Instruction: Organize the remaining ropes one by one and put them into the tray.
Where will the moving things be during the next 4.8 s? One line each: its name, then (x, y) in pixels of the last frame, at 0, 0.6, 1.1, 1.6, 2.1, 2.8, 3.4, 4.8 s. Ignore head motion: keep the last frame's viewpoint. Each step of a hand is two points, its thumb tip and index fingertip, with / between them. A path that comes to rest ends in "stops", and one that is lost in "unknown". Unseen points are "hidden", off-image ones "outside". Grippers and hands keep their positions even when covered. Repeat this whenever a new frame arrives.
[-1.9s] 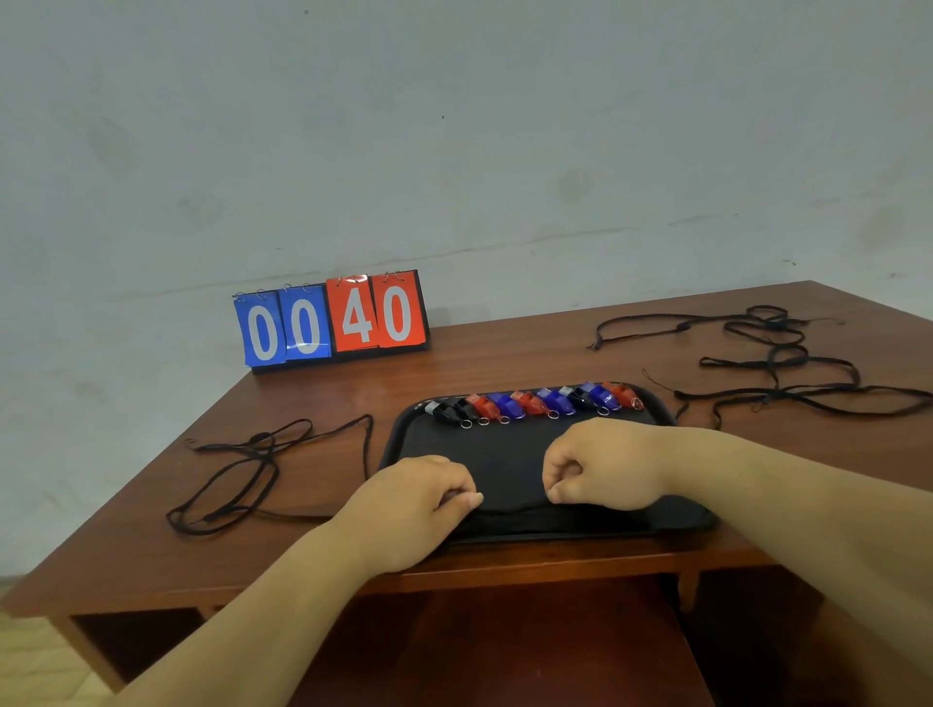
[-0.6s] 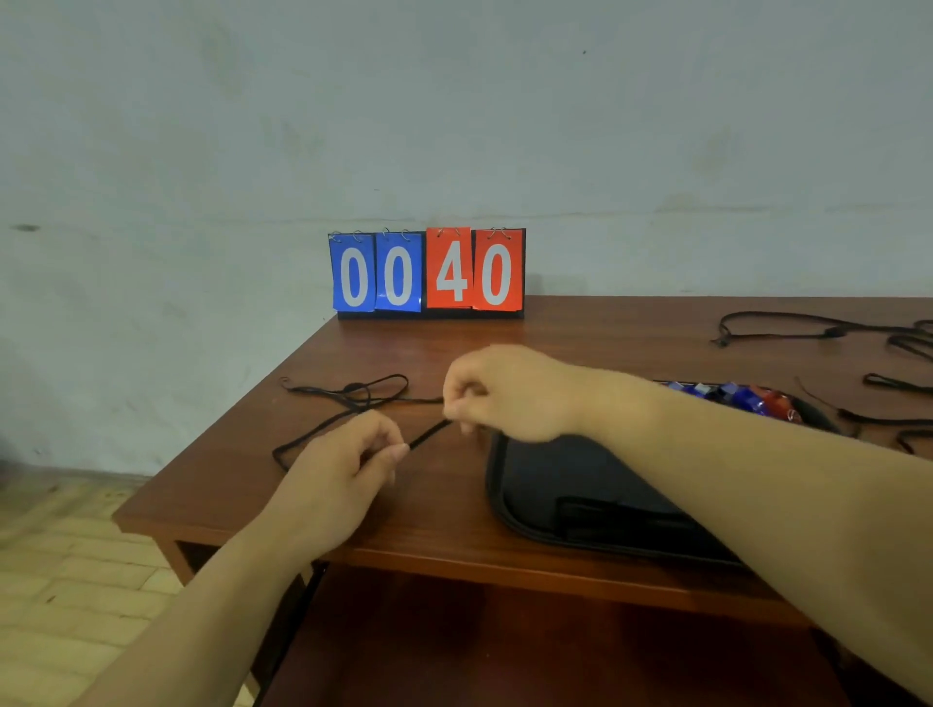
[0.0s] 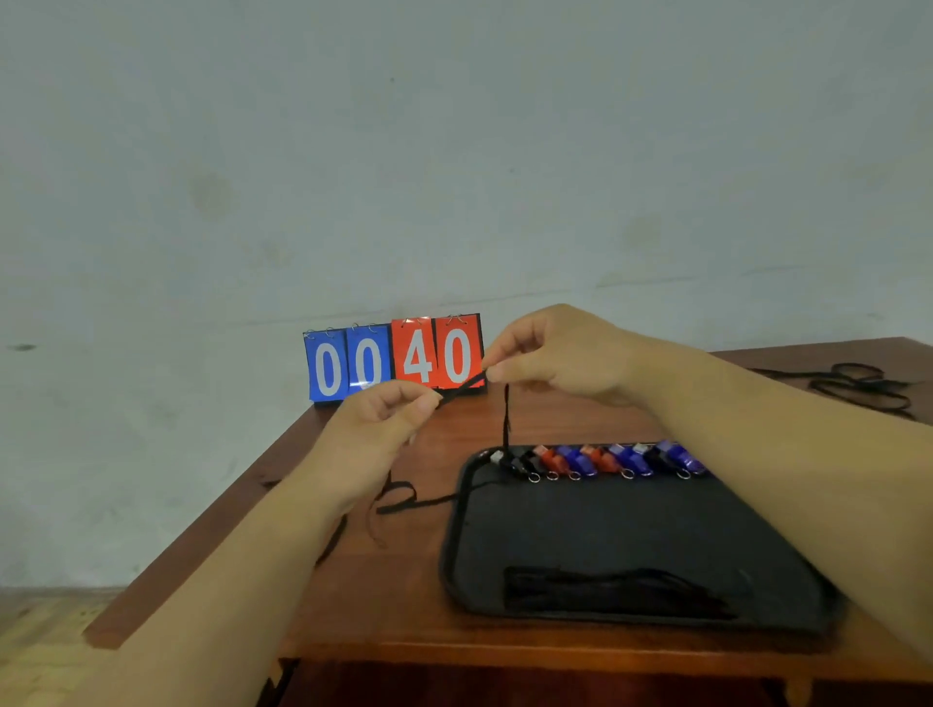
black lanyard rope: (488, 401) (546, 409) (578, 395) (573, 371) (576, 394) (583, 425) (556, 422) (663, 486)
left hand: (434, 394)/(442, 398) (578, 367)/(582, 378) (620, 402)/(619, 407) (542, 369)/(557, 370) (429, 363)/(429, 361) (423, 464)/(428, 454) (395, 432)/(400, 441) (622, 361)/(625, 338)
right hand: (491, 374)/(484, 369) (601, 279)/(596, 276) (676, 289)/(673, 285) (696, 323)/(697, 311) (734, 377)/(727, 370) (754, 388)/(744, 379) (725, 396)/(731, 406) (632, 409)/(633, 407)

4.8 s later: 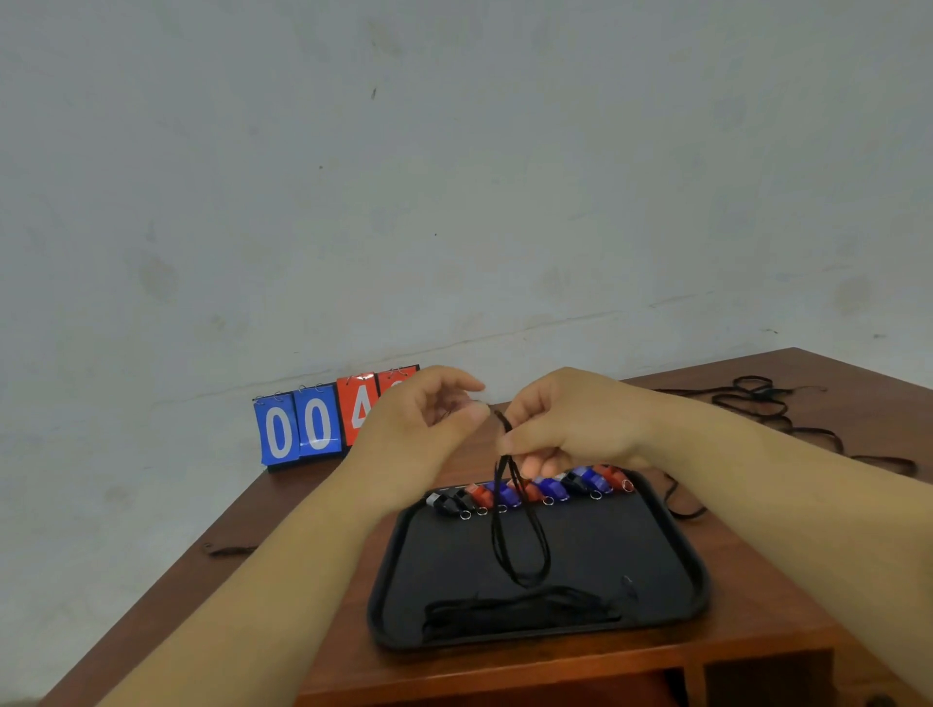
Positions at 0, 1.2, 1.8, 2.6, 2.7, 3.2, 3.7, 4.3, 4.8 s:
black lanyard rope: (516, 510) (505, 452) (514, 548) (515, 575) (514, 576) (515, 590) stops
black lanyard rope: (230, 551) (230, 551) (230, 551) (230, 551) (230, 551) (230, 551) (230, 551) (230, 551) (249, 594)
left hand: (482, 408)/(484, 389) (442, 474)/(447, 456) (450, 552)/(452, 544) (465, 564)/(463, 574) (470, 565)/(468, 576) (467, 565)/(464, 581) (407, 553)/(408, 560) (250, 603)/(248, 577) (263, 614)/(261, 622)
right hand: (499, 447)/(504, 444) (573, 435)/(573, 427) (584, 535)/(578, 537) (557, 567)/(558, 565) (552, 567)/(553, 568) (554, 579)/(556, 583) (474, 560)/(473, 544) (288, 595)/(270, 564) (293, 571)/(293, 580)

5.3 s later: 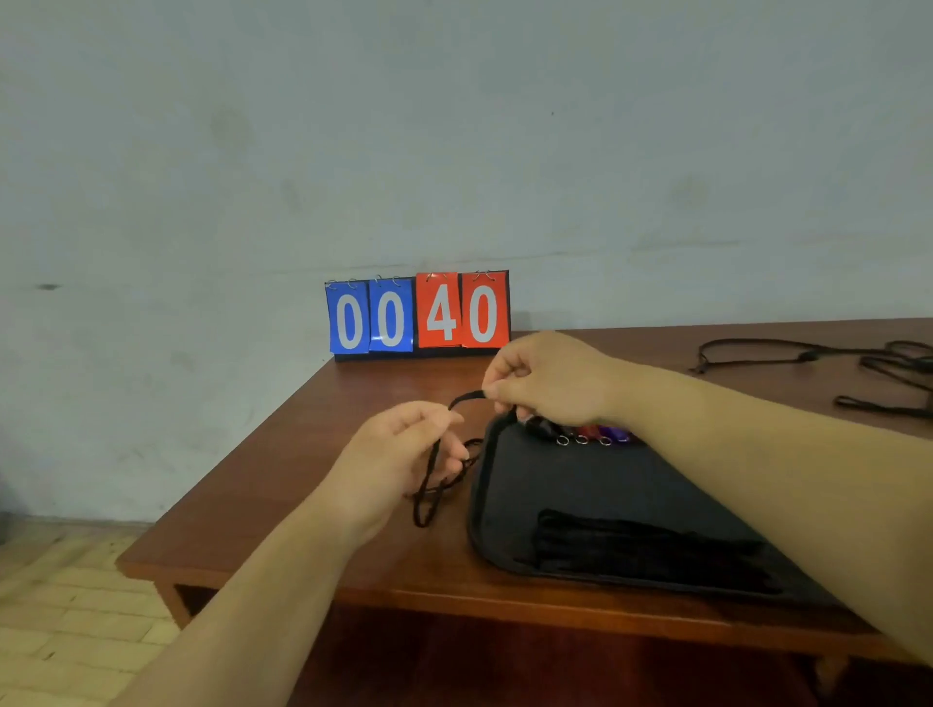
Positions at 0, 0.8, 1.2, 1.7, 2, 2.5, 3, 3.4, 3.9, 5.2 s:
black lanyard rope: (445, 437) (581, 347) (637, 344) (655, 387) (616, 330) (612, 326) (618, 334) (622, 344) (633, 402) (627, 517)
left hand: (442, 410)/(467, 426) (431, 338)/(440, 347) (505, 337)/(507, 339) (662, 327)/(682, 331) (613, 275)/(628, 280) (578, 218)/(584, 216) (571, 228)/(584, 223) (559, 257)/(555, 268) (556, 383)/(560, 376) (561, 481)/(552, 503)
right hand: (487, 387)/(484, 394) (711, 361)/(711, 359) (689, 328)/(693, 328) (713, 260)/(705, 252) (724, 355)/(717, 353) (658, 407)/(660, 417) (651, 390)/(642, 392) (691, 395)/(693, 397) (724, 408)/(717, 402) (705, 510)/(697, 521)

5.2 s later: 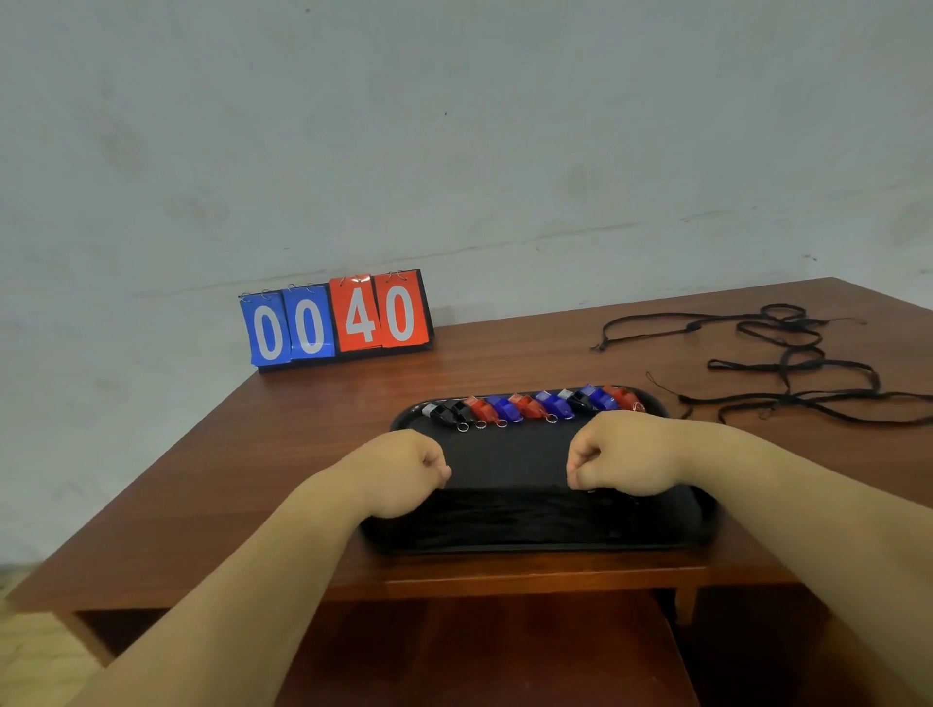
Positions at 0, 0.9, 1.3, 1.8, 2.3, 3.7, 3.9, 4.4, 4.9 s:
black lanyard rope: (758, 401) (758, 401) (758, 401) (790, 383) (729, 330) (494, 336) (492, 340) (491, 338) (495, 328)
left hand: (448, 466)/(441, 487) (650, 413)/(642, 387) (704, 394)/(706, 370) (701, 370)/(702, 380) (626, 307)/(633, 316) (381, 349)/(381, 346) (370, 352)/(368, 345) stops
right hand: (570, 476)/(567, 486) (748, 403)/(725, 371) (754, 415)/(729, 406) (748, 408)/(744, 417) (723, 362)/(721, 365) (614, 336)/(613, 336) (614, 347)/(610, 342) (614, 337)/(608, 342) (622, 318)/(620, 313)

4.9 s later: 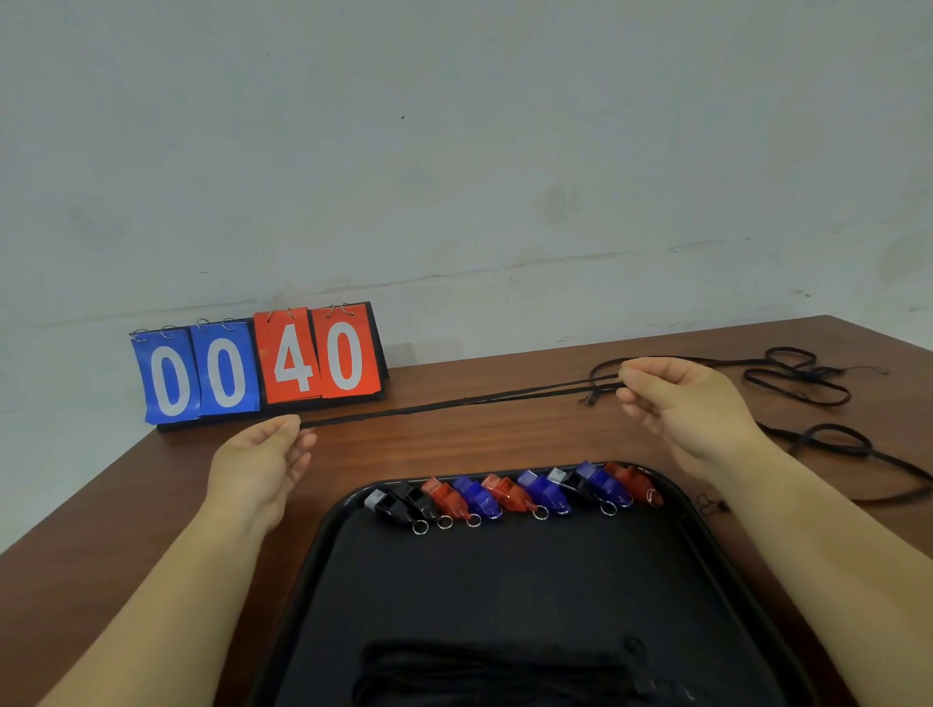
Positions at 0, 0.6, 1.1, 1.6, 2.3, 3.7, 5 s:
black lanyard rope: (459, 402) (468, 464) (551, 476) (555, 539) (555, 515) (498, 536) (488, 622)
left hand: (294, 418)/(292, 415) (317, 367)/(327, 365) (495, 387)/(517, 382) (495, 436)/(496, 427) (495, 436)/(492, 397) (434, 545)/(440, 547) (436, 612)/(431, 626)
right hand: (624, 375)/(621, 369) (602, 370)/(595, 365) (567, 407)/(556, 402) (516, 470)/(512, 452) (534, 435)/(535, 426) (588, 565)/(577, 556) (573, 627)/(566, 631)

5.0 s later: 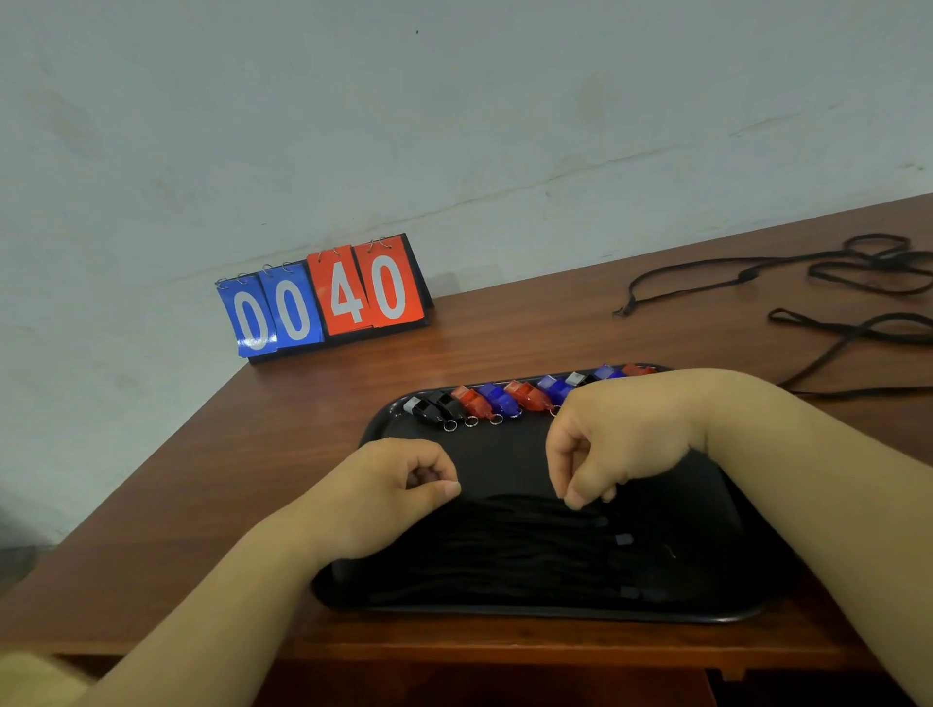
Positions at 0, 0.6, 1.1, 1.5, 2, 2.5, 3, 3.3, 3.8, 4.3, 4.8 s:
black lanyard rope: (860, 338) (860, 338) (860, 338) (798, 355) (598, 270) (470, 307) (476, 319) (475, 333) (469, 368) (467, 363) (466, 372)
left hand: (455, 485)/(450, 495) (482, 456)/(478, 463) (768, 391)/(745, 361) (756, 355)/(747, 366) (462, 289)/(468, 292) (347, 323)/(354, 325) (339, 342)/(346, 339) (337, 343)/(343, 343) (378, 339)/(378, 329) (389, 342)/(391, 332) (420, 268)/(448, 234)
right hand: (566, 495)/(561, 499) (582, 426)/(574, 414) (801, 401)/(771, 373) (787, 363)/(781, 367) (666, 265)/(666, 271) (621, 295)/(618, 298) (643, 296)/(643, 295) (648, 282)/(657, 293) (614, 338)/(612, 331) (585, 328)/(588, 338) (535, 302)/(537, 302)

